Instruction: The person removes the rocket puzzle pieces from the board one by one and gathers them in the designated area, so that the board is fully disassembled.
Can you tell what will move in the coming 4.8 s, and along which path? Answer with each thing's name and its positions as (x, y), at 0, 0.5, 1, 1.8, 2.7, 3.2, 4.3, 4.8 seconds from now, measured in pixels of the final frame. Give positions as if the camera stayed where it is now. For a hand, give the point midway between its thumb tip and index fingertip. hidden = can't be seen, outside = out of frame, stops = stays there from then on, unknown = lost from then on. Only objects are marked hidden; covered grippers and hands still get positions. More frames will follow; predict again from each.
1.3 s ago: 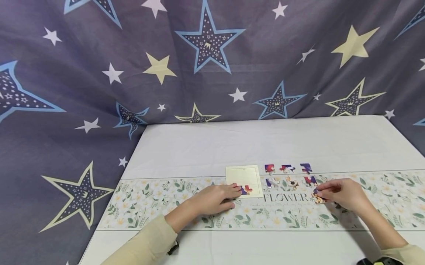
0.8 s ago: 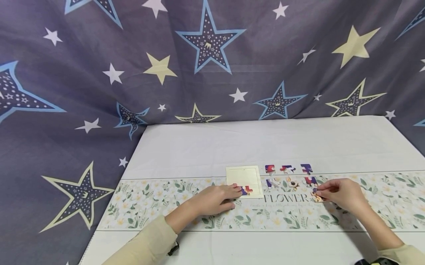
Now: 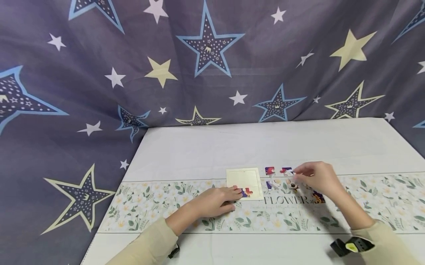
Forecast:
red and purple puzzle piece: (246, 193) (246, 193) (245, 193) (244, 193) (243, 192) (246, 191) (267, 191) (286, 194)
right hand: (288, 174) (249, 185) (243, 191) (242, 191) (241, 190) (242, 188) (265, 188) (283, 191)

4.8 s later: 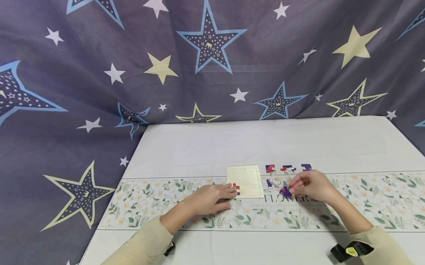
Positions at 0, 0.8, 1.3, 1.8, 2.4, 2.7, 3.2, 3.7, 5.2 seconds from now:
red and purple puzzle piece: (286, 192) (297, 195) (299, 197) (303, 196) stops
left hand: (231, 199) (232, 198) (232, 193) (229, 182) (232, 178) unknown
right hand: (284, 189) (293, 192) (295, 193) (282, 186) (245, 188) (236, 189) (233, 189) (232, 187) (231, 184)

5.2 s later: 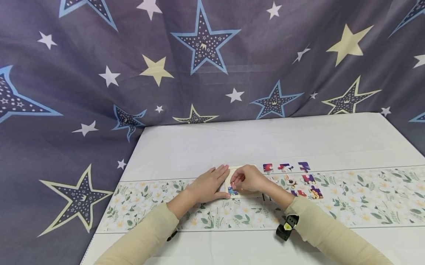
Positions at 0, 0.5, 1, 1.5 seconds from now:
blue and red puzzle piece: (233, 190) (233, 190) (240, 189) (262, 190)
right hand: (229, 184) (228, 184) (235, 182) (255, 182)

